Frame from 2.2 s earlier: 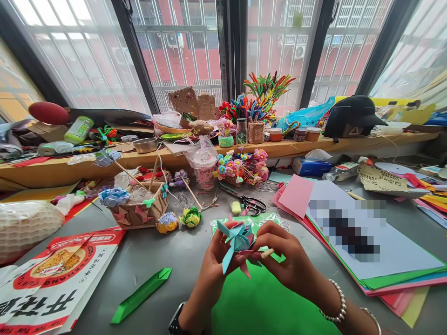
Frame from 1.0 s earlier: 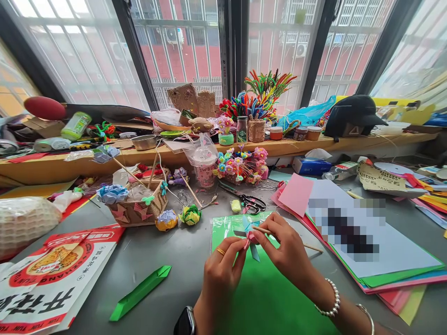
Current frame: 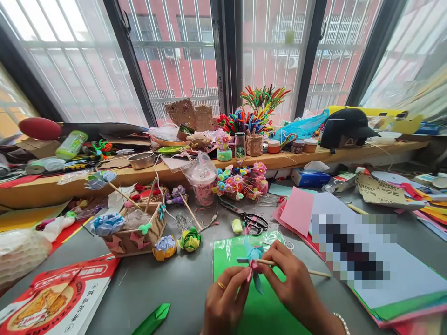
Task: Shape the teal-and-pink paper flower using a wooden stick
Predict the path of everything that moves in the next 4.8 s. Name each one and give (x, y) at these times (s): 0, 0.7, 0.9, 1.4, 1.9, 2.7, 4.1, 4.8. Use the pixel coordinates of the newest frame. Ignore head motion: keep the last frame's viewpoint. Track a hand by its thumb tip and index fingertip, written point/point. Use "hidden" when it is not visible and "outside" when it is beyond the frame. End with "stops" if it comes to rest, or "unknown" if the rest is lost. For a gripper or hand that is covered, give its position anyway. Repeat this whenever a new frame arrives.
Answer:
teal-and-pink paper flower: (253, 261) (256, 267) (253, 261) (252, 262) (251, 260) (249, 293) (251, 290) (251, 293)
wooden stick: (292, 268) (294, 274) (293, 271) (294, 267) (291, 267) (288, 279) (290, 284) (290, 286)
right hand: (261, 263)/(260, 271) (258, 262)/(259, 269) (256, 260)/(258, 269) (257, 258)/(261, 269) (254, 254)/(256, 268) (266, 293)/(248, 284) (262, 286)/(256, 287) (262, 287)/(255, 290)

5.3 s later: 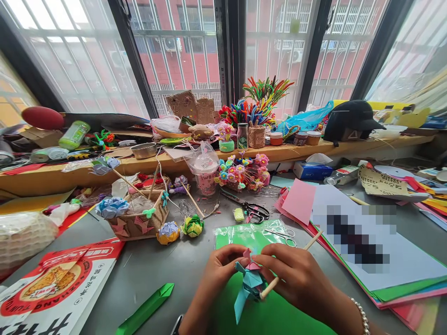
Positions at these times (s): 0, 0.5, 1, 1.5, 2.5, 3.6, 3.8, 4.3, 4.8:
teal-and-pink paper flower: (249, 274) (248, 273) (248, 274) (252, 268) (246, 251) (256, 245) (256, 245) (256, 247) (254, 241)
wooden stick: (291, 264) (288, 271) (287, 274) (292, 264) (301, 248) (300, 254) (301, 255) (299, 256) (296, 251)
left hand: (250, 259)/(249, 255) (249, 254)/(246, 253) (246, 252)/(243, 252) (245, 262)/(249, 264) (236, 255)/(244, 254) (252, 266)/(260, 259) (251, 267)/(260, 260) (250, 264)/(257, 257) (248, 265)/(253, 257)
right hand: (262, 268)/(253, 264) (262, 268)/(257, 273) (262, 272)/(259, 278) (265, 266)/(257, 259) (272, 244)/(266, 246) (263, 244)/(271, 258) (264, 244)/(269, 257) (263, 245)/(272, 258) (269, 244)/(264, 250)

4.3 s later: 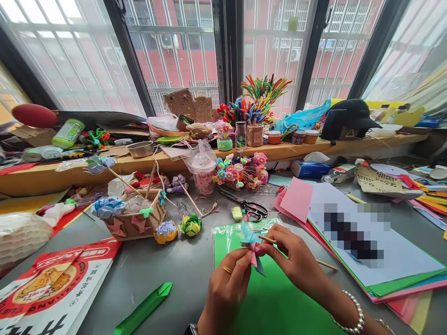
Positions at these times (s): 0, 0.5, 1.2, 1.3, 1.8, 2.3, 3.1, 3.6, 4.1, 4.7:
teal-and-pink paper flower: (254, 245) (252, 239) (246, 247) (246, 246) (246, 251) (245, 249) (253, 245) stops
wooden stick: (297, 253) (293, 248) (289, 261) (288, 261) (288, 256) (290, 254) (296, 252) stops
left hand: (247, 262)/(255, 255) (246, 263)/(251, 255) (253, 268)/(230, 227) (252, 265)/(233, 226) (257, 273)/(249, 240) (252, 260)/(247, 237) (252, 257)/(245, 251) (246, 256)/(250, 255) (248, 262)/(257, 259) (251, 264)/(256, 261)
right hand: (261, 243)/(270, 256) (267, 241)/(262, 248) (262, 268)/(258, 270) (262, 265)/(257, 270) (260, 260)/(259, 269) (259, 254)/(257, 262) (260, 244)/(260, 252) (255, 250)/(256, 252) (258, 244)/(263, 253) (255, 243)/(262, 255)

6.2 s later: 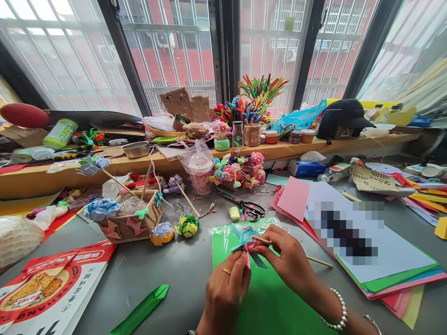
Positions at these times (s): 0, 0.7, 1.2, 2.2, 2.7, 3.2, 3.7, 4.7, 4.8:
teal-and-pink paper flower: (249, 241) (248, 242) (251, 237) (237, 247) (243, 249) stops
wooden stick: (292, 251) (290, 251) (287, 245) (285, 246) (277, 252) (286, 249) (281, 252) (274, 252) (275, 253)
left hand: (244, 260)/(249, 258) (245, 265)/(251, 260) (243, 259)/(229, 237) (242, 254)/(236, 235) (254, 258)/(244, 240) (252, 260)/(242, 234) (245, 245)/(238, 232) (253, 258)/(244, 235) (253, 258)/(244, 235)
right hand: (253, 244)/(254, 250) (253, 246)/(256, 255) (262, 247)/(258, 252) (262, 249)/(253, 252) (256, 255)/(250, 258) (258, 254)/(252, 254) (256, 256)/(260, 253) stops

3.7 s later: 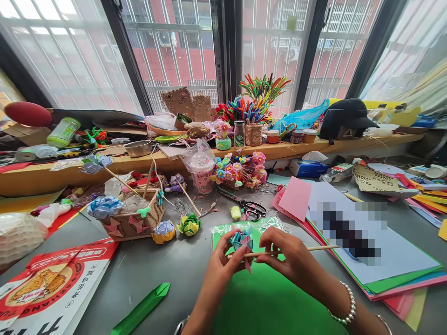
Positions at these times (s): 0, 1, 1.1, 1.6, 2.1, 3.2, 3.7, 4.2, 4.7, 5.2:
wooden stick: (283, 251) (275, 252) (276, 253) (274, 251) (271, 254) (281, 256) (273, 253) (277, 254) stops
left hand: (247, 245)/(239, 231) (254, 257)/(246, 234) (254, 257)/(246, 235) (248, 245)/(245, 235) (250, 249)/(244, 236) (251, 249)/(247, 240) (250, 250)/(244, 235) (250, 251)/(244, 234) (252, 256)/(243, 235) (251, 260)/(243, 238)
right hand: (257, 255)/(261, 252) (255, 255)/(255, 257) (254, 255)/(255, 257) (256, 252)/(251, 256) (253, 254)/(249, 256) (262, 267)/(250, 260) (253, 252)/(253, 255) (254, 251)/(253, 259) (259, 253)/(252, 258) (261, 260)/(251, 259)

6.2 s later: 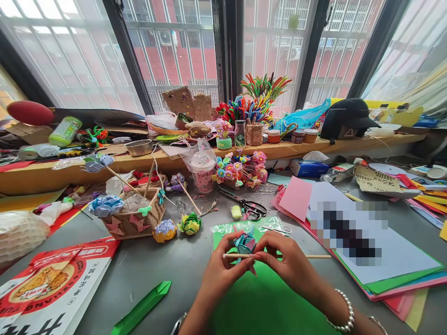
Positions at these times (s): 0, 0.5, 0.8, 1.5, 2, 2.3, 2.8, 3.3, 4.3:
wooden stick: (277, 256) (277, 255) (276, 255) (272, 252) (273, 251) (282, 245) (277, 255) (277, 253) (285, 249)
left hand: (254, 258)/(245, 235) (255, 265)/(245, 235) (256, 264)/(245, 235) (256, 264)/(244, 235) (258, 266)/(245, 238) (256, 262)/(243, 234) (254, 260)/(246, 238) (255, 260)/(246, 235) (244, 261)/(255, 250)
right hand: (253, 252)/(257, 260) (252, 253)/(254, 259) (253, 253)/(254, 260) (255, 253)/(251, 258) (257, 261)/(251, 260) (265, 246)/(258, 241) (257, 255)/(252, 260) (256, 254)/(250, 257) (258, 244)/(260, 252)

